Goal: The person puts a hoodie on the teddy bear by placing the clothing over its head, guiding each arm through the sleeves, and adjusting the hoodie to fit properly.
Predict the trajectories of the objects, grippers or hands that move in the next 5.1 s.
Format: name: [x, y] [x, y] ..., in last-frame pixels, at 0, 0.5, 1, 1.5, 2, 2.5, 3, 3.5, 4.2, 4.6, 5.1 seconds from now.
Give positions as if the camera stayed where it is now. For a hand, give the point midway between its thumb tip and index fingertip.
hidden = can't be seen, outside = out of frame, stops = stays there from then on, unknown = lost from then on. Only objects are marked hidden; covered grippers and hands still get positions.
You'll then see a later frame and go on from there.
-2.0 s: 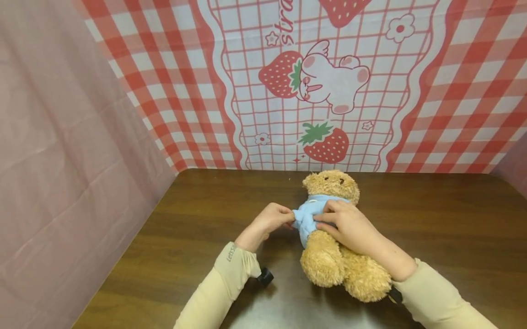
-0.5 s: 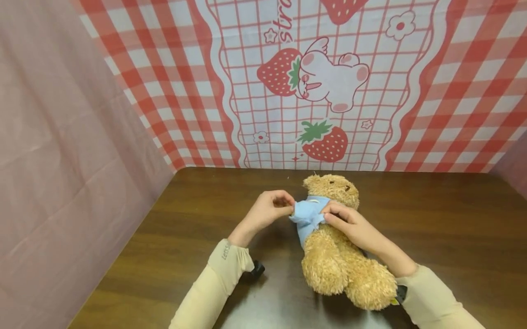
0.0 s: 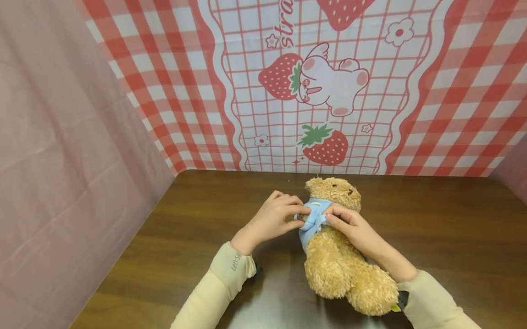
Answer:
tan teddy bear: [338, 242] [334, 247] [331, 247] [328, 246] [329, 253] [327, 252] [318, 237] [304, 241] stops
light blue hoodie: [315, 218] [313, 220] [310, 221] [307, 221] [312, 228] [312, 227] [319, 218] [322, 227] [325, 223] stops
left hand: [312, 218] [298, 202] [294, 207] [299, 206] [289, 206] [306, 217] [299, 214] [324, 225] [330, 229] stops
right hand: [328, 218] [326, 229] [323, 231] [317, 230] [325, 246] [320, 235] [358, 235] [339, 221] [339, 216] [346, 228] [341, 214]

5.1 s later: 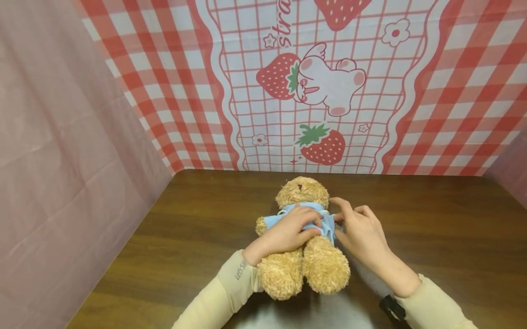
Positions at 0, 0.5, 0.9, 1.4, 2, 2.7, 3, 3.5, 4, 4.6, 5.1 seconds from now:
tan teddy bear: [303, 239] [308, 244] [310, 245] [313, 246] [329, 239] [331, 242] [336, 243] [336, 237] [328, 236] stops
light blue hoodie: [319, 218] [322, 222] [326, 224] [327, 225] [327, 218] [327, 223] [330, 223] [329, 214] [323, 214] [322, 215] [321, 218]
left hand: [325, 229] [315, 218] [325, 226] [322, 233] [317, 227] [311, 241] [307, 255] [314, 246] [304, 242] [302, 242] [304, 212]
right hand: [338, 212] [357, 207] [352, 209] [356, 208] [351, 217] [356, 236] [357, 238] [352, 232] [344, 230] [340, 236] [338, 230]

